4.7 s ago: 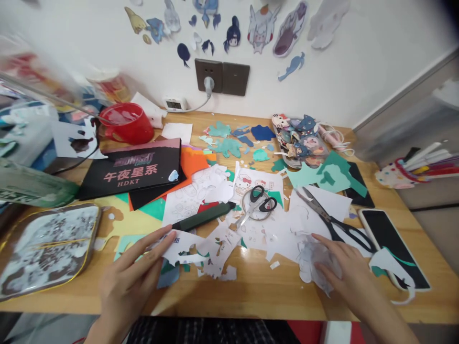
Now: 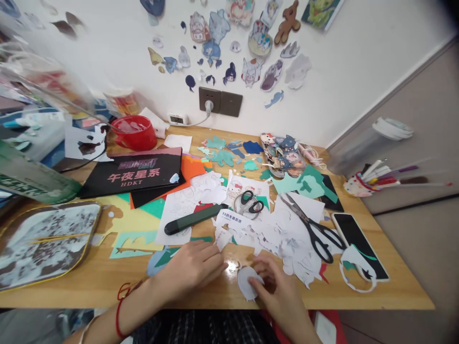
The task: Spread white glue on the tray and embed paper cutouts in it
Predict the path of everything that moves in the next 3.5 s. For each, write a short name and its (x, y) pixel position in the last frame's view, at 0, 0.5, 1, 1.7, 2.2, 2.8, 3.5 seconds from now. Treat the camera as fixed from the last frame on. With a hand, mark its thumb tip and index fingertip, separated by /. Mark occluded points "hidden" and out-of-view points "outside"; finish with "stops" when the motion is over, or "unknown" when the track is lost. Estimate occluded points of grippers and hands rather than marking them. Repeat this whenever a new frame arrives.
small white paper scrap: hidden hidden (261, 239) (267, 235) (264, 182) (237, 166) (230, 159)
left hand: (224, 262)/(216, 268) (234, 288)/(240, 291) (223, 238)/(233, 233) (275, 232)/(274, 230) (273, 174)/(268, 198) (240, 156)/(234, 187) (241, 163)/(230, 184)
right hand: (253, 275)/(254, 262) (258, 280)/(250, 280) (273, 247)/(271, 232) (279, 239)/(279, 228) (287, 168)/(290, 161) (250, 171)/(240, 170) (255, 165)/(245, 176)

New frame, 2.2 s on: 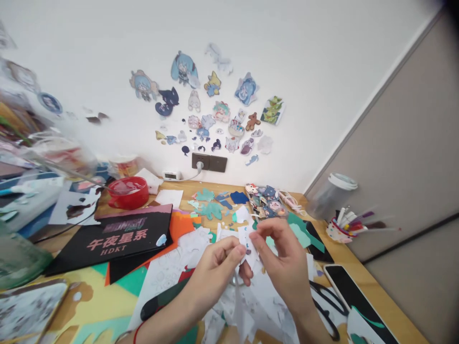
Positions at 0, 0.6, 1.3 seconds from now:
small white paper scrap: (245, 244) (221, 231) (215, 223)
left hand: (248, 242)/(248, 265) (221, 230)/(218, 257) (223, 231)/(214, 252)
right hand: (259, 235)/(260, 229) (228, 244)/(221, 244) (233, 235)/(227, 245)

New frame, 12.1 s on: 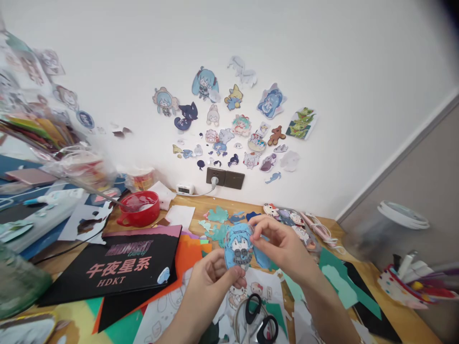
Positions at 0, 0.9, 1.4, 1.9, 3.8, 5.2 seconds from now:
left hand: (245, 263)/(241, 260) (232, 249)/(234, 248) (225, 244)/(229, 241) (228, 246)/(231, 238) (244, 273)/(242, 274) (250, 271)/(244, 277)
right hand: (253, 236)/(256, 241) (249, 245)/(252, 240) (244, 251)/(239, 228) (246, 244)/(244, 251) unknown

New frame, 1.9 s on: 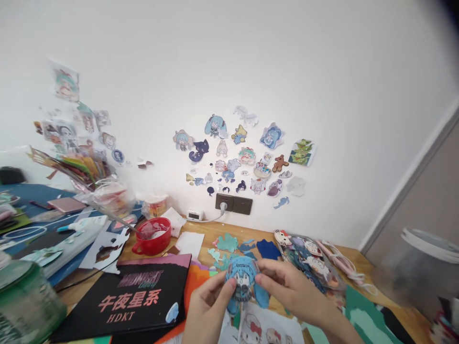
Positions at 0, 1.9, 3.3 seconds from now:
left hand: (238, 278)/(241, 269) (256, 311)/(253, 313) (261, 308)/(256, 316)

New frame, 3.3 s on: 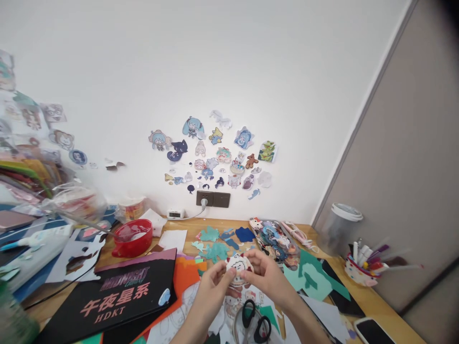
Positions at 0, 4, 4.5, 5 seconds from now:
right hand: (240, 272)/(242, 261) outside outside outside

